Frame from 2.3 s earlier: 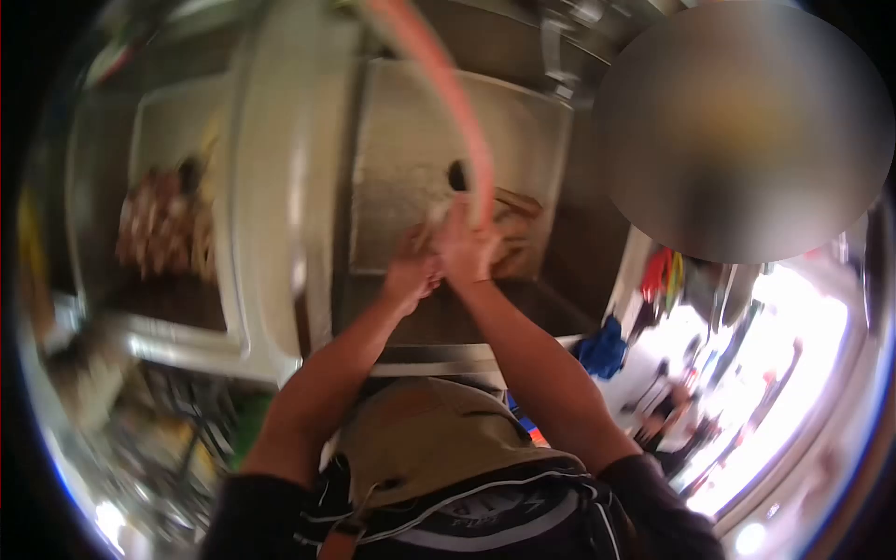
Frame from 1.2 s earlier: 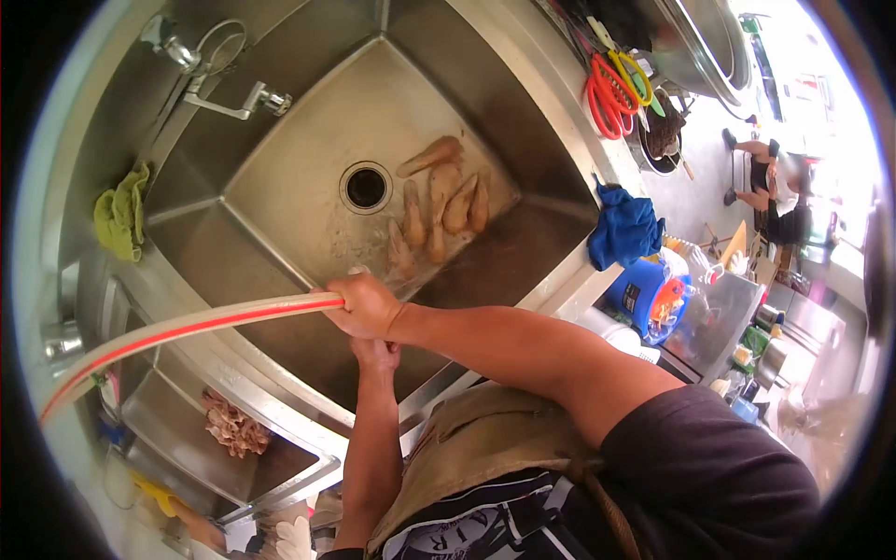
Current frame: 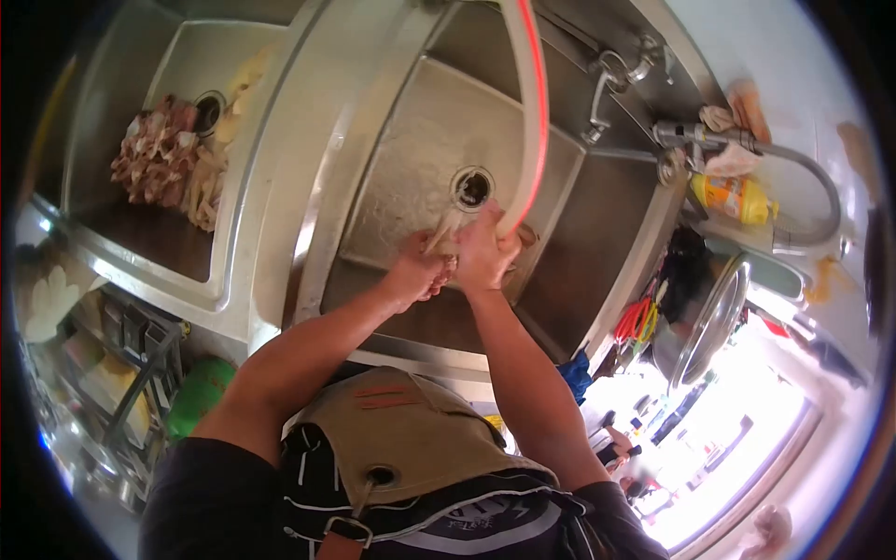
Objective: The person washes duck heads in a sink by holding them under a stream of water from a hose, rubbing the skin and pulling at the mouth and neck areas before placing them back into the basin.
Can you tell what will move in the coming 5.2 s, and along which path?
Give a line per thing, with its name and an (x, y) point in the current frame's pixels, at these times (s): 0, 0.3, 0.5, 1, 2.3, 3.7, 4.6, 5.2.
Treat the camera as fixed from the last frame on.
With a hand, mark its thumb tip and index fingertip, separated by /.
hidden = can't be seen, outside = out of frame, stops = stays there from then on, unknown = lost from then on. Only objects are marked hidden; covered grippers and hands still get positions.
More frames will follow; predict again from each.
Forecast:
white hose with red stripe: (535, 105) (534, 97) (531, 96) (535, 92) outside (334, 164) (431, 53) (546, 99)
raw duck head: (445, 235) (438, 235) (440, 239) (447, 232) (468, 232) hidden hidden hidden
raw duck head: hidden hidden hidden hidden hidden (432, 250) (428, 224) (438, 202)
left hand: (449, 260)/(441, 241) (443, 257)/(438, 234) (438, 261)/(438, 243) (448, 254)/(444, 239) (478, 255)/(464, 242) (447, 260)/(435, 246) (454, 223)/(446, 239) (452, 213)/(450, 216)
right hand: (492, 200)/(475, 228) (489, 199)/(471, 231) (491, 200)/(472, 234) (499, 194)/(484, 222) (559, 265)/(541, 295) (452, 285)/(456, 284) (489, 239)/(476, 255) (486, 230)/(486, 257)

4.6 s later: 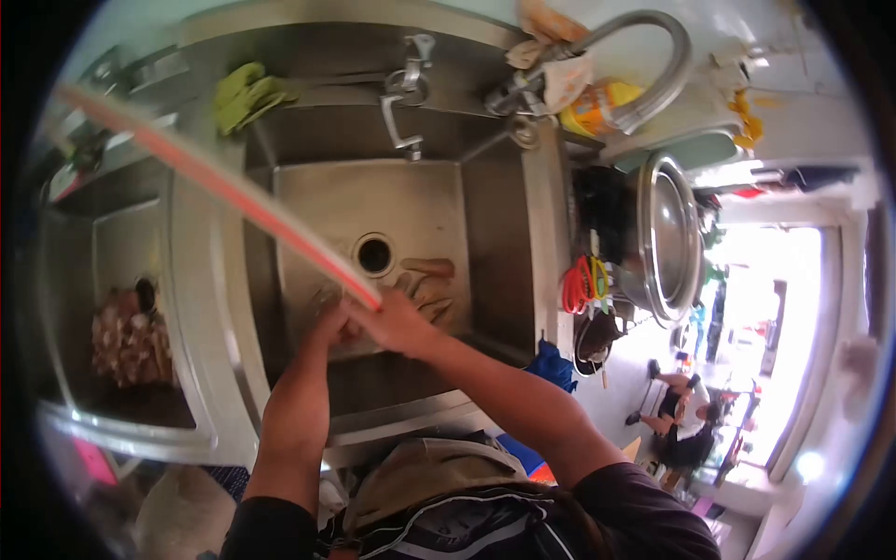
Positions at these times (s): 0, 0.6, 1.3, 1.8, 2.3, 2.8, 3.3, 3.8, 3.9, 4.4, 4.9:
white hose with red stripe: (231, 189) (320, 167) (342, 171) (340, 187) (350, 186) (356, 184) (350, 170) (355, 134) (351, 149) (351, 152) (347, 170)
raw duck head: (340, 305) (329, 288) (334, 270) (339, 278) (328, 275) (331, 273) (332, 269) (338, 260) (339, 270) (347, 277) (343, 284)
left hand: (356, 294)/(358, 310) (341, 289)/(342, 292) (343, 278)/(353, 283) (333, 280)/(347, 284) (343, 284)/(345, 285) (352, 275)/(347, 286) (359, 278)/(357, 285) (350, 284)/(350, 276) (351, 284)/(353, 277) (360, 292)/(358, 285) (352, 293)/(354, 288)
right hand: (347, 301)/(354, 318) (340, 296)/(355, 317) (345, 288)/(358, 305) (342, 299)/(357, 319) (348, 300)/(369, 314) (353, 300)/(371, 314) (359, 297)/(370, 315) (366, 278)/(376, 298) (360, 293)/(372, 309) (354, 267)/(367, 289) (350, 260)/(357, 278)

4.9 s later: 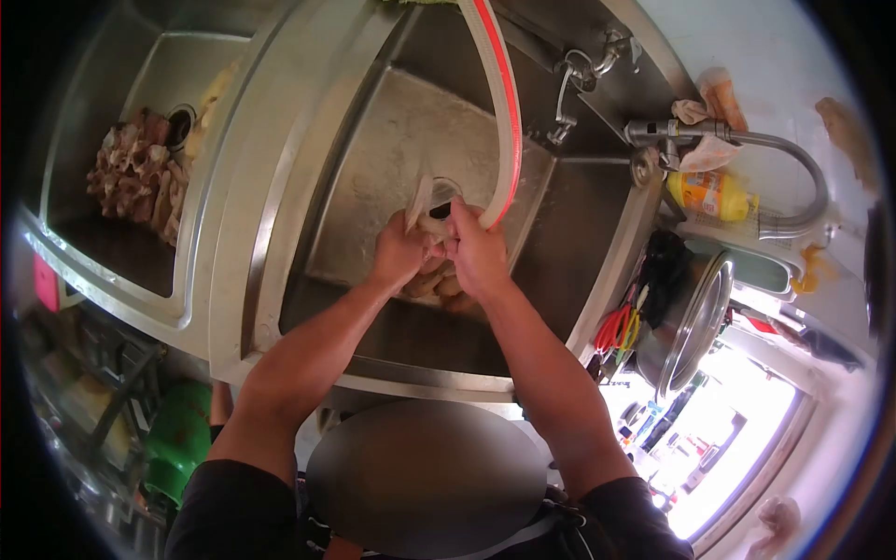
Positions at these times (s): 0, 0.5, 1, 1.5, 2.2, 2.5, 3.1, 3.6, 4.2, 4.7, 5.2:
white hose with red stripe: (507, 109) (539, 127) (510, 134) (523, 103) (373, 73) (347, 81) (343, 68) (510, 111) (508, 98) (513, 67) (505, 67)
raw duck head: (419, 217) (425, 214) (424, 217) (414, 214) (407, 216) (404, 217) (402, 214) (400, 211) (415, 211) stops
left hand: (424, 232)/(427, 227) (437, 236)/(429, 225) (433, 239)/(421, 225) (418, 231)/(411, 224) (411, 225)/(407, 217) (399, 229)/(396, 223) (386, 232)/(386, 231) (405, 228)/(396, 206) (413, 231)/(401, 205) (410, 227)/(402, 209) (404, 224)/(395, 211)
right hand: (458, 199)/(455, 221) (517, 190)/(512, 208) (463, 198)/(456, 216) (459, 192)/(458, 209) (433, 213)/(428, 224) (408, 231)/(402, 227) (412, 216)/(407, 222) (480, 171)/(475, 192) (454, 184)/(447, 202) (448, 186)/(444, 204) (446, 189)/(441, 207)

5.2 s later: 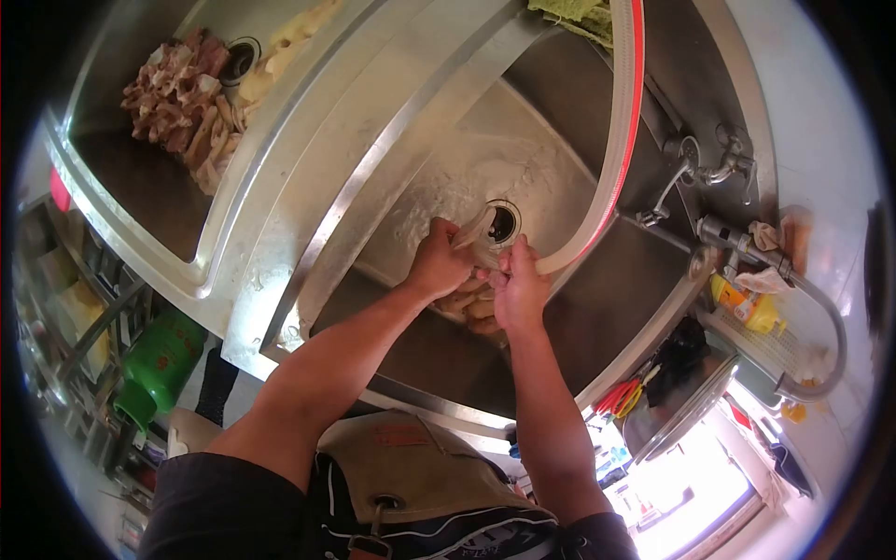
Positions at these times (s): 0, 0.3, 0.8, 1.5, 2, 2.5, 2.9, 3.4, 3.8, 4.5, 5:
white hose with red stripe: (624, 133) (624, 133) (639, 113) (647, 101) (632, 153) (654, 210) (661, 249) (661, 244) (649, 251) (640, 249) (643, 238)
raw duck head: (472, 234) (476, 235) (470, 240) (466, 233) (484, 242) (557, 298) (564, 323) (555, 316) (562, 326) (548, 326) (545, 303)
left hand: (461, 249)/(455, 231) (478, 256)/(479, 245) (470, 235)/(475, 237) (471, 231)/(464, 234) (488, 261)/(482, 251) (527, 309)/(552, 281) (540, 341)/(562, 323) (531, 338)/(549, 305) (548, 320)/(563, 298) (546, 316)/(566, 295) (548, 285)/(545, 274)
right hand: (522, 238)/(511, 254) (525, 240)/(515, 255) (525, 239)/(514, 256) (523, 240)/(512, 255) (538, 241)/(530, 256) (580, 299)/(568, 299) (591, 319)/(585, 318) (588, 318)/(583, 309) (589, 325)/(580, 319) (588, 310)/(585, 315) (600, 282)/(592, 295)

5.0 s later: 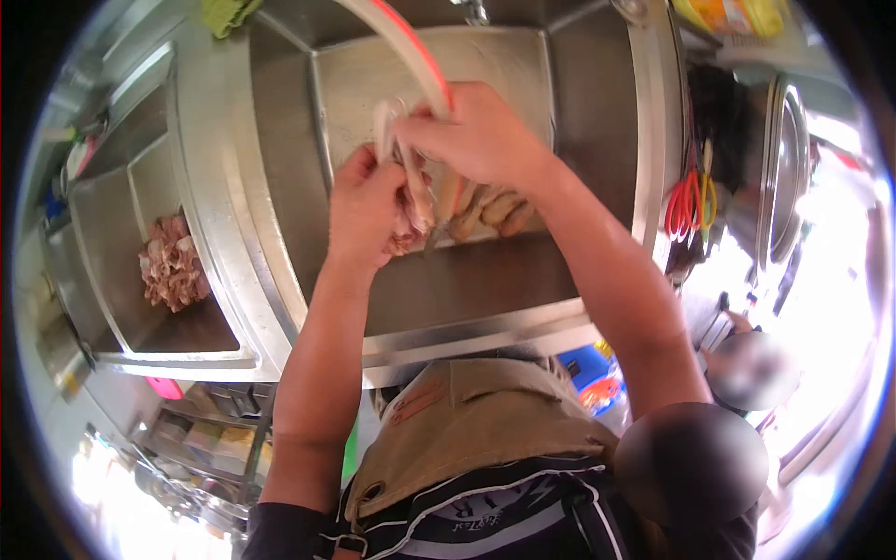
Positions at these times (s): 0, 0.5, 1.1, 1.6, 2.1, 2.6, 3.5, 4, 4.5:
white hose with red stripe: (409, 45) (385, 10) outside outside (281, 72) (183, 281) (202, 224) outside outside
raw duck head: (403, 182) (403, 182) (259, 251) (206, 283) hidden hidden hidden hidden hidden
raw duck head: hidden hidden hidden hidden (482, 200) (431, 180) (383, 173) (358, 181) (326, 193)
left hand: (399, 165)/(406, 156) (411, 168)/(412, 160) (350, 196)/(333, 175) (208, 287)/(204, 287) (483, 190)/(471, 187) (433, 166)/(440, 174) (404, 178)/(408, 176) (375, 194)/(387, 193) (351, 188)/(360, 193)
right hand: (411, 121)/(438, 134) (380, 115)/(399, 148) (405, 132)/(419, 153) (421, 132)/(427, 131) (436, 161)/(456, 168) (401, 263)/(426, 266) (396, 302)/(410, 301) (353, 232)/(377, 252) (356, 232)/(378, 248)

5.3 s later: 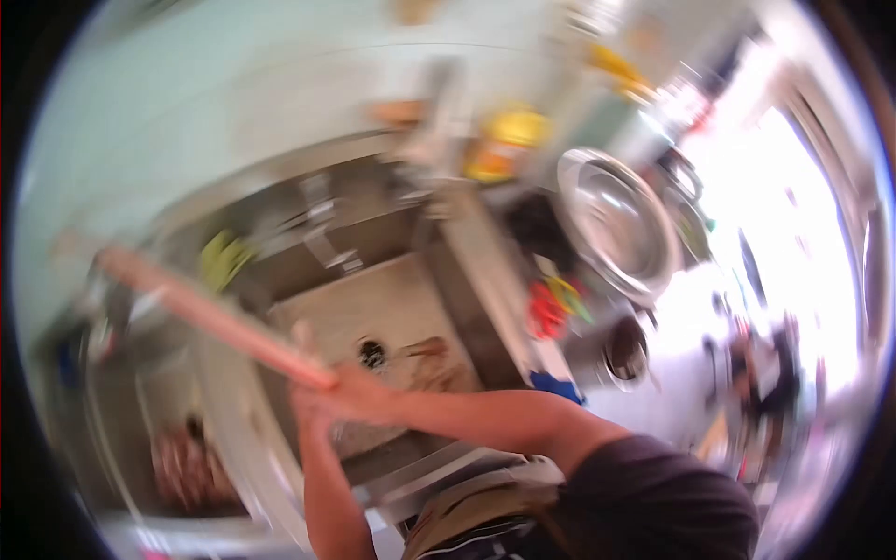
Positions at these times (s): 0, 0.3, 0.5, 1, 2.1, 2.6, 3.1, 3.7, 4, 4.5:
white hose with red stripe: (210, 315) (229, 332) (245, 337) (266, 300) (295, 266) (299, 269) (306, 256) (309, 280) (299, 268) (300, 277)
raw duck head: (305, 350) hidden hidden hidden (325, 363) (314, 355) (306, 356) (334, 366) (337, 377) (341, 379)
left hand: (325, 370)/(311, 351) (350, 355)/(347, 348) (371, 347)/(372, 344) (358, 347)/(368, 356) (331, 355)/(337, 357) (340, 359)/(329, 361) (325, 368)/(321, 361) (349, 379)/(349, 372) (354, 386)/(354, 385) (351, 390)/(352, 388)
right hand: (304, 395)/(310, 393) (328, 375)/(337, 373) (349, 371)/(359, 369) (364, 368)/(375, 372) (329, 344)/(343, 355) (331, 348)/(345, 359) (326, 332)/(339, 348) (322, 344)/(336, 358) (329, 348)/(340, 362) (329, 354)/(341, 369)

